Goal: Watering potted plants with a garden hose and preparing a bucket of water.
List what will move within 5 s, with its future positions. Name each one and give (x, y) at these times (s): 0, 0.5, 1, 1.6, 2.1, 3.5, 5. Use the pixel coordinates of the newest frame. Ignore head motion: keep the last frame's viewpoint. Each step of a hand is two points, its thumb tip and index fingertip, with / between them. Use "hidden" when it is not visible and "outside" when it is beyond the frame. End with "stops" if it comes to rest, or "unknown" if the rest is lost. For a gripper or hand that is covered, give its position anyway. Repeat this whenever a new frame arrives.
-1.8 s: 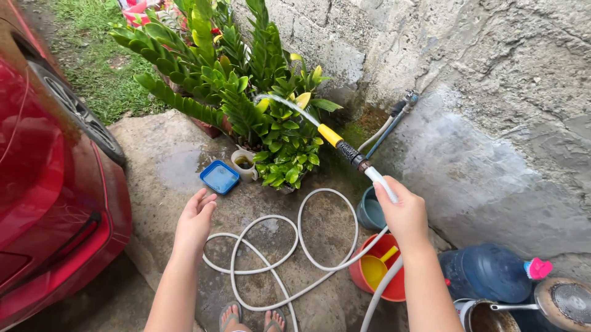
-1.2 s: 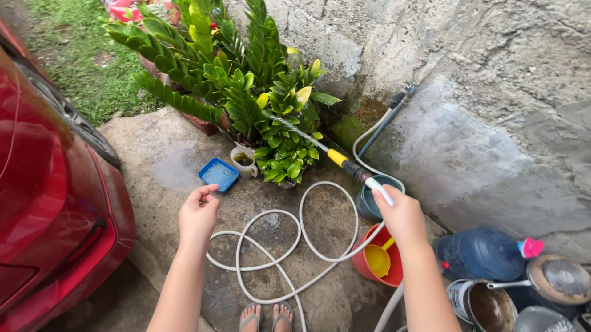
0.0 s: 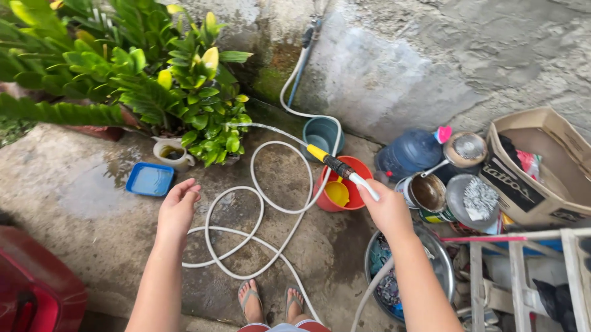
white garden hose with yellow and black nozzle: (338, 166) (398, 218) (390, 210) (386, 182) (365, 134) (311, 147) (287, 99)
left hand: (195, 191)/(195, 180) (258, 187)/(258, 178) (309, 182)/(308, 175) (328, 173)/(324, 166) (280, 177)/(268, 168) (165, 276)/(148, 266) (186, 267)/(166, 257)
right hand: (360, 187)/(365, 181) (413, 239)/(418, 238) (400, 218)/(403, 223) (396, 187)/(398, 193) (394, 152)/(395, 147) (339, 158)/(343, 150) (328, 114)/(326, 105)

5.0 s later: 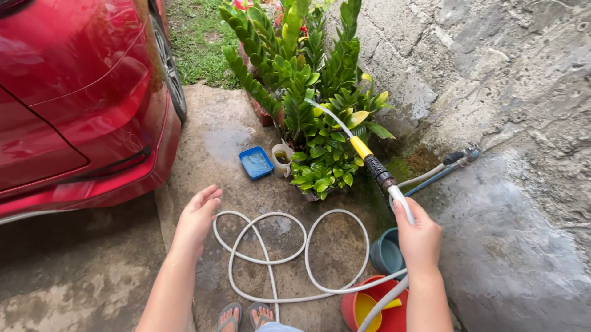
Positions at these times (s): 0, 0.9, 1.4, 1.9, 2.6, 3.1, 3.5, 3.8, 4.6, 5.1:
white garden hose with yellow and black nozzle: (377, 168) (373, 154) (386, 205) (390, 228) (385, 222) (371, 200) (374, 193) (374, 190) (398, 118) (409, 67)
left hand: (216, 200)/(215, 186) (206, 183)/(207, 170) (220, 183)/(223, 170) (246, 189)/(251, 176) (245, 193)/(251, 181) (276, 186)/(280, 176) (280, 174)/(284, 165) (280, 165)/(283, 155) (277, 140)/(275, 125) (266, 150)/(256, 128)
right hand: (398, 204)/(405, 199) (397, 201)/(405, 194) (402, 252)/(411, 248) (403, 279)/(416, 277) (400, 270)/(411, 267) (383, 235)/(391, 233) (383, 222)/(389, 222) (384, 220)/(391, 221) (413, 163)/(418, 161) (422, 114)/(429, 112)

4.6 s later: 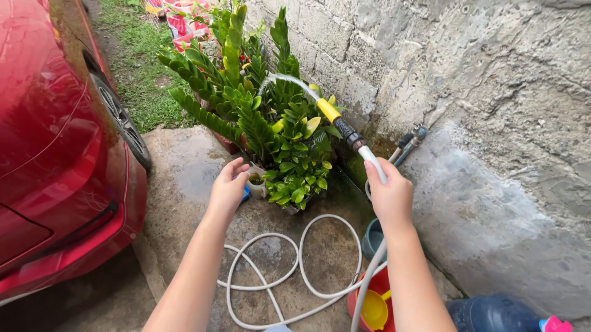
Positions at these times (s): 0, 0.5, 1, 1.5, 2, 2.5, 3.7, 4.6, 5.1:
white garden hose with yellow and black nozzle: (345, 129) (340, 87) (339, 130) (331, 151) (359, 221) (313, 247) outside outside hidden
left hand: (246, 173)/(242, 159) (237, 186)/(224, 167) (230, 200)/(220, 183) (208, 207)/(204, 192) (199, 232)/(202, 217) (129, 291)/(130, 275) outside unknown
right hand: (368, 165)/(373, 161) (362, 123)/(368, 119) (363, 162)/(367, 158) (355, 183)/(360, 177) (376, 254)/(386, 249) (338, 263)/(346, 258) outside outside unknown

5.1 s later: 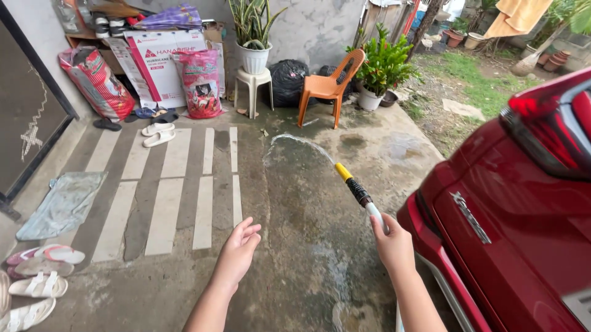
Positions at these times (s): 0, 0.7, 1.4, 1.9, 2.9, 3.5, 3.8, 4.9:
white garden hose with yellow and black nozzle: (357, 190) (293, 84) (294, 11) outside (302, 74) (242, 204) (147, 316) hidden
left hand: (257, 236)/(251, 219) (211, 126)/(212, 120) (233, 75)/(232, 74) (225, 42)/(224, 41) (258, 55)/(265, 55) (283, 143)/(297, 150) (262, 204)/(277, 216) outside
right hand: (371, 219)/(379, 216) (300, 100)/(306, 106) (302, 24)/(307, 28) (288, 8)/(294, 11) (301, 76)/(306, 85) (212, 201)/(211, 216) (102, 303)/(95, 328) unknown

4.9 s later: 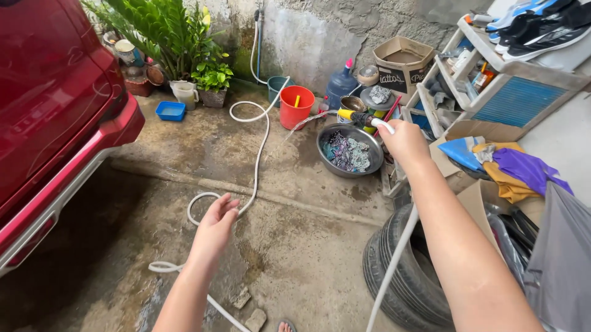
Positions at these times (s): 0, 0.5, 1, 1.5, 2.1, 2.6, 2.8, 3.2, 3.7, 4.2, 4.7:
white garden hose with yellow and black nozzle: (361, 119) (356, 79) (342, 66) (321, 56) (319, 34) (309, 55) (308, 67) (302, 78) (303, 73) (307, 70) (305, 83)
left hand: (234, 211)/(229, 195) (257, 146)/(251, 136) (261, 93)/(257, 88) (244, 73)/(241, 70) (239, 51)/(236, 50) (262, 41)/(261, 41) (266, 50)/(266, 51) (274, 60)/(275, 61) (274, 60)/(275, 62) (281, 58)/(281, 60) (278, 75)/(277, 76)
right hand: (377, 126)/(385, 129) (368, 85)/(373, 88) (350, 70)/(354, 73) (327, 55)/(332, 59) (322, 29)/(331, 30) (312, 53)/(317, 59) (308, 69)/(311, 75) (303, 79)/(307, 82) (304, 73)/(308, 77) (310, 69)/(313, 73) (307, 84)/(309, 87)

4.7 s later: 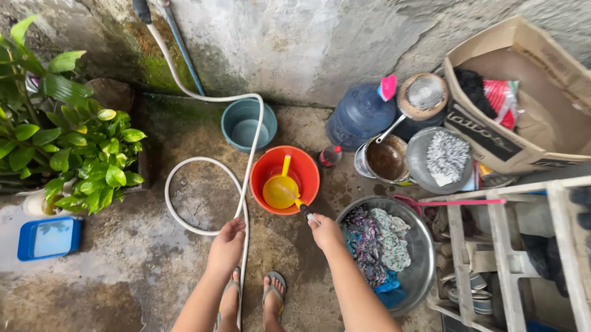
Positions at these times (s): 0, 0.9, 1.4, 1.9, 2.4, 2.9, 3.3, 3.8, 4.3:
white garden hose with yellow and black nozzle: (305, 210) (271, 211) (288, 202) (299, 197) (311, 191) (314, 182) (317, 187) stops
left hand: (241, 231)/(239, 220) (230, 238)/(229, 226) (232, 235)/(232, 225) (242, 237)/(242, 226) (242, 236)/(240, 225) (241, 195)/(238, 189) (238, 181)/(236, 174) (235, 190)/(231, 182) (233, 189)/(229, 179)
right hand: (310, 221)/(315, 215) (271, 220)/(273, 218) (298, 211)/(305, 208) (309, 202)/(310, 199) (322, 197)/(322, 194) (328, 188)/(328, 187) (330, 192)/(332, 190) (324, 189)/(324, 187) (326, 191)/(327, 189)

